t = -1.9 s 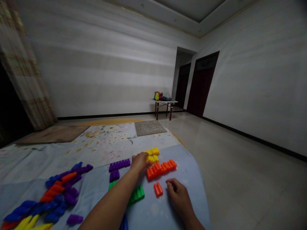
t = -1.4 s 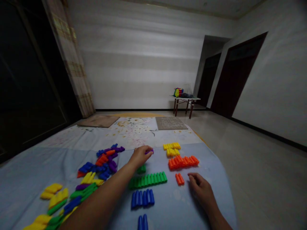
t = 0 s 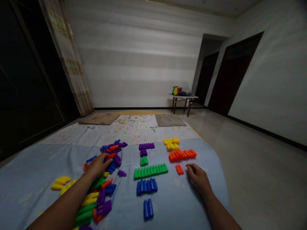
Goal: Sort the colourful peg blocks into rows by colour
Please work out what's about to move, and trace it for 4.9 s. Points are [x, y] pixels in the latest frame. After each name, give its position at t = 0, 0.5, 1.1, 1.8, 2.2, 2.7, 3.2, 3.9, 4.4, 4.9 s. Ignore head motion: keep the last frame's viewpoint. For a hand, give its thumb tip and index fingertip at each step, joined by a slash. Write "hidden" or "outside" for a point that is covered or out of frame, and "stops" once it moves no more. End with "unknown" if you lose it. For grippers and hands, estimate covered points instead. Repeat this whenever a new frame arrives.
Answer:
orange peg block: [86, 166] [88, 163] [174, 169] [182, 168] stops
blue peg block: hidden hidden hidden hidden hidden [109, 167] [109, 167] [106, 166] [127, 193] [130, 191]
left hand: [112, 159]/[111, 157] [114, 156]/[112, 152] [174, 172]/[174, 166] [183, 172]/[182, 165] [130, 158]/[130, 155] [106, 170]/[106, 162] [105, 163]/[106, 160] [109, 161]/[109, 157] [126, 190]/[128, 183] [124, 200]/[131, 184]
right hand: [188, 167]/[186, 167] [189, 166]/[186, 166] [199, 162]/[196, 161] [198, 164]/[194, 161] [196, 167]/[193, 164] stops

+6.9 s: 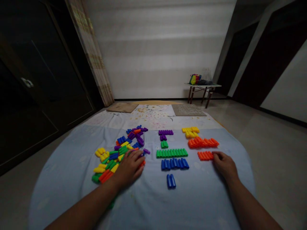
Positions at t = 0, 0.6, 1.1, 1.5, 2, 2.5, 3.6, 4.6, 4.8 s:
purple peg block: hidden hidden hidden hidden [141, 142] [137, 147] [157, 137] [160, 138] [160, 138]
green peg block: [106, 208] [111, 200] [97, 177] stops
bunch of orange peg blocks: [141, 164] [137, 160] stops
left hand: [142, 167]/[147, 160] [117, 201]/[126, 180] [130, 167]/[133, 153] [136, 147]/[134, 140] [139, 156]/[137, 147] [140, 149]/[136, 142] [155, 139]/[156, 133] [146, 147]/[146, 144] [145, 153]/[147, 149]

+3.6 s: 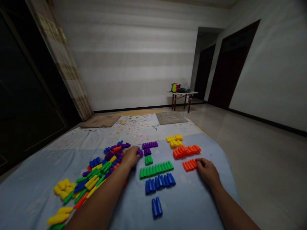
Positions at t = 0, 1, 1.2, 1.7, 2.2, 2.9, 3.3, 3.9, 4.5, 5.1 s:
purple peg block: hidden hidden hidden hidden hidden [125, 159] [125, 159] [128, 166] [132, 174] [137, 193]
left hand: [139, 156]/[140, 149] [128, 169]/[128, 165] [127, 177]/[130, 171] [123, 174]/[126, 169] [119, 163]/[124, 159] [119, 167]/[124, 161] [122, 164]/[124, 161] unknown

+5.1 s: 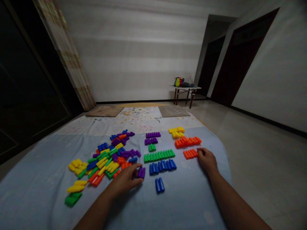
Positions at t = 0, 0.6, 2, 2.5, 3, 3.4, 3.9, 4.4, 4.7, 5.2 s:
purple peg block: [141, 173] [141, 174] [145, 136] stops
left hand: [142, 179]/[142, 167] [140, 179]/[141, 168] [143, 147]/[144, 146] [148, 176]/[152, 175] [145, 174]/[151, 173] [144, 174]/[149, 172] [144, 175]/[149, 173] [144, 177]/[150, 172] [143, 179]/[149, 174] [125, 143]/[128, 139]
right hand: [199, 151]/[197, 150] [199, 151]/[196, 150] [199, 151]/[196, 150] [202, 150]/[201, 147] [188, 154]/[189, 151] [185, 156]/[185, 154] [183, 156]/[183, 155] [184, 157]/[183, 155] [183, 158]/[183, 156] [180, 157]/[179, 157]

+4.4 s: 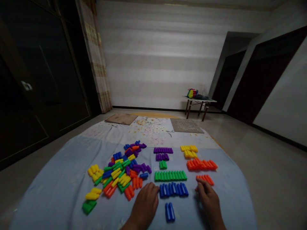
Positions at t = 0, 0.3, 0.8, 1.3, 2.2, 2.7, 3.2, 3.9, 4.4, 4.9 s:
orange peg block: [135, 148] [135, 148] [134, 146] [133, 144] [138, 149] [148, 167] [150, 190] [151, 185] [194, 156] [201, 159]
left hand: [155, 196]/[160, 192] [153, 198]/[160, 194] [139, 155]/[142, 151] [137, 149]/[138, 147] [136, 149]/[137, 148] [146, 167]/[145, 170] [152, 183]/[151, 181] [153, 188]/[150, 179] [195, 159]/[192, 151] [204, 162]/[201, 155]

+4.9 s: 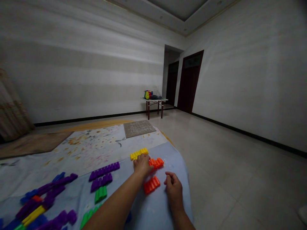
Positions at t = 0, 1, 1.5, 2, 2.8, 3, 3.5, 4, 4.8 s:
left hand: [152, 167]/[150, 160] [24, 224]/[30, 213] outside unknown
right hand: [168, 176]/[166, 174] [163, 184]/[164, 179] [165, 179]/[165, 176] [165, 178]/[165, 173] [166, 177]/[165, 172] [165, 177]/[164, 173] [164, 176]/[163, 172] [164, 177]/[164, 173] [164, 174]/[162, 171]

